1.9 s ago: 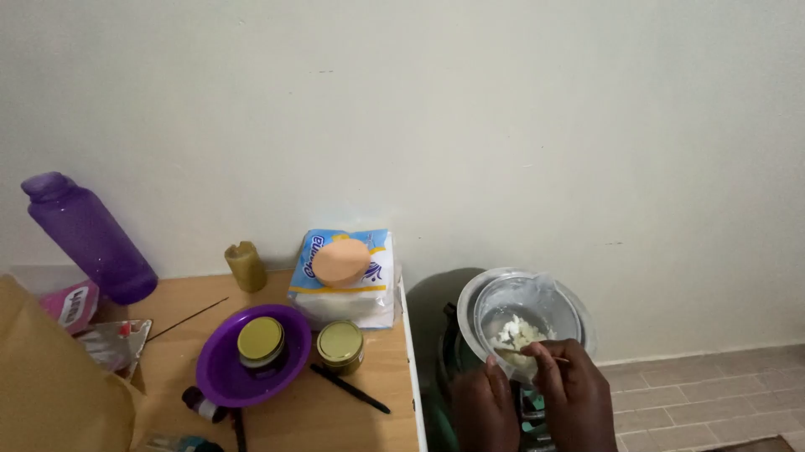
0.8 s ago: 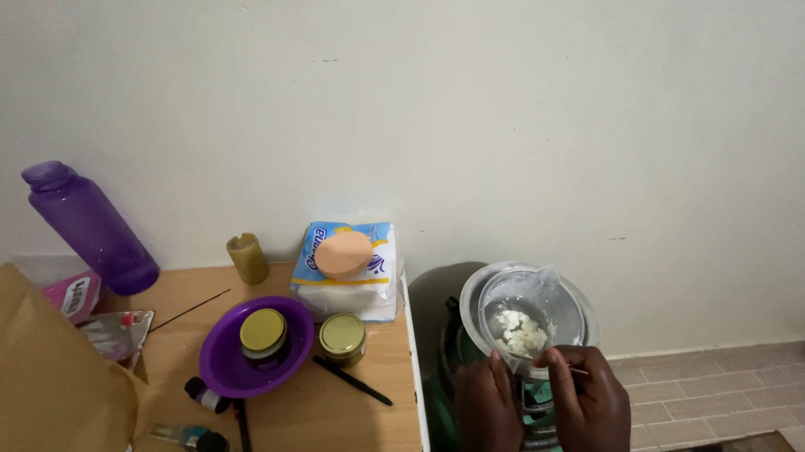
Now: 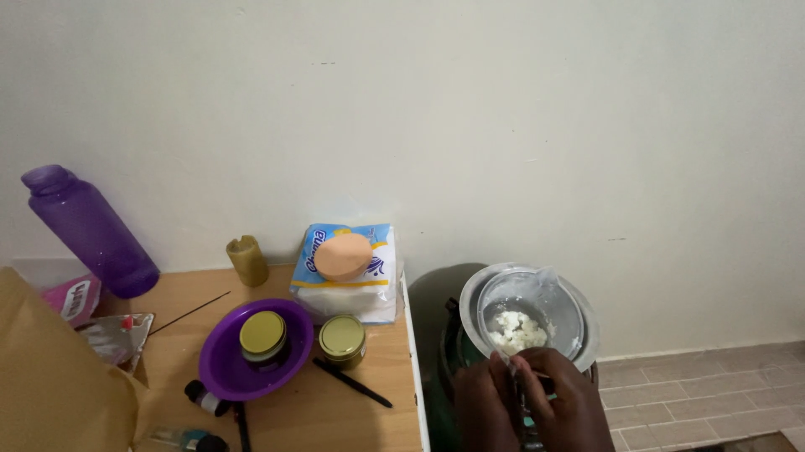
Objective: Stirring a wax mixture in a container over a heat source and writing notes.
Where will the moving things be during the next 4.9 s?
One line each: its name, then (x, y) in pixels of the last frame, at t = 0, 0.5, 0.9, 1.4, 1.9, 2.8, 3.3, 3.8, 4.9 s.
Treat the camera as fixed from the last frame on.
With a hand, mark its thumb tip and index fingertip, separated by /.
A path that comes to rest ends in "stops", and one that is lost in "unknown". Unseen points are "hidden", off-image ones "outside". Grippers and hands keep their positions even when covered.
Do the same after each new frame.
wooden stirring stick: (555, 352) (559, 339) (566, 357) (554, 333) (556, 348) (538, 361) (528, 336) (533, 346) (558, 326)
right hand: (517, 365)/(513, 365) (579, 335)/(570, 341) (559, 348)/(561, 356) (574, 335)/(567, 344) (564, 342)/(555, 350) (533, 354)/(533, 363) (531, 346)/(527, 344) (541, 333)/(532, 350) (596, 325)/(582, 337)

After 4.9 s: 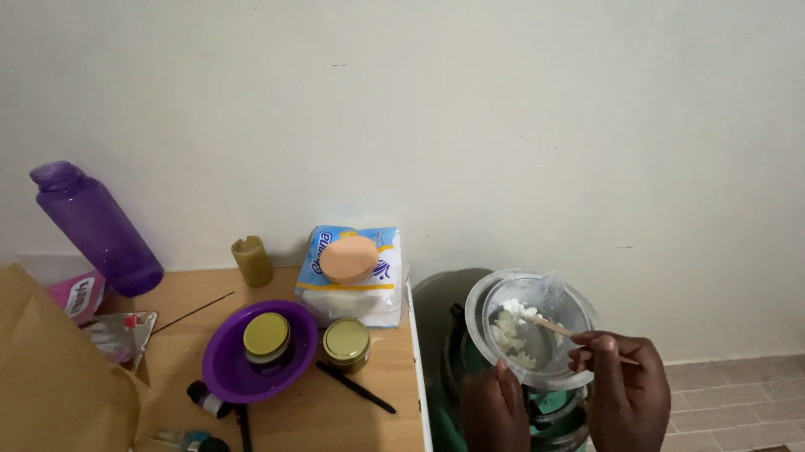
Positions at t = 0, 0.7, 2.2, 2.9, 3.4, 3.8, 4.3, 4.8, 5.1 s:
wooden stirring stick: (569, 334) (633, 346) (560, 331) (573, 375) outside outside hidden hidden hidden
clear plastic measuring jug: (536, 326) (543, 329) (538, 327) (540, 332) (552, 347) (554, 386) (593, 423) stops
left hand: (502, 360)/(514, 396) (502, 360)/(512, 402) (504, 362)/(513, 390) (502, 363)/(511, 390) (503, 367)/(512, 397) (505, 385)/(509, 410) (493, 404)/(476, 391) (487, 436)/outside outside
right hand: (609, 335)/(594, 346) (625, 323)/(618, 341) (581, 337)/(558, 334) (575, 346)/(558, 354) (590, 386)/(605, 367) (605, 441)/(645, 411) outside outside outside/(464, 449)

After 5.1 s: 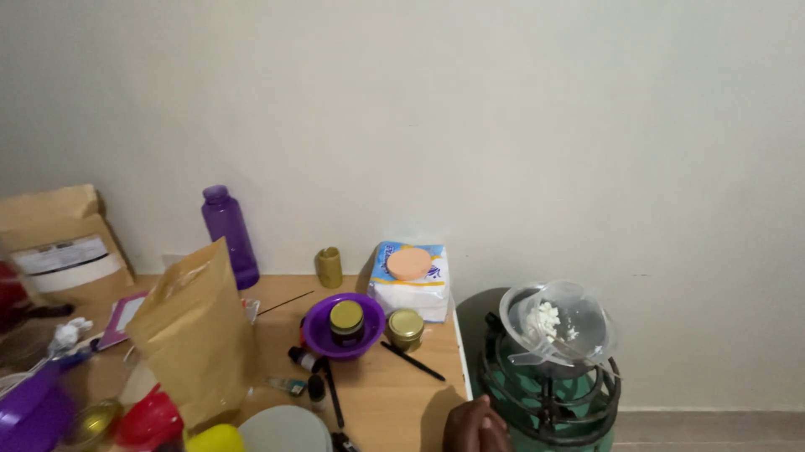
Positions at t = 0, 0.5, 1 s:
left hand: (483, 416)/(490, 401) (449, 386)/(465, 416) (435, 385)/(437, 379)
right hand: (487, 415)/(476, 410) (454, 429)/(440, 426) (464, 423)/(457, 445)

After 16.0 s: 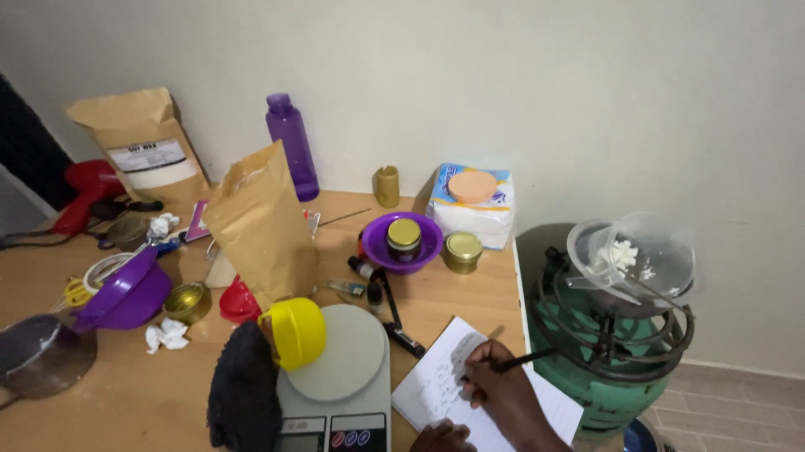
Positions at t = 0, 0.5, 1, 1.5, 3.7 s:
black pen: (513, 363) (506, 357) (505, 361) (508, 360) (528, 346)
left hand: (472, 443)/(467, 450) outside outside/(467, 450) outside/(469, 451) unknown
right hand: (469, 369)/(473, 366) (473, 375)/(480, 373) (471, 377)/(483, 378) (473, 375)/(482, 375) (499, 339)/(503, 350)

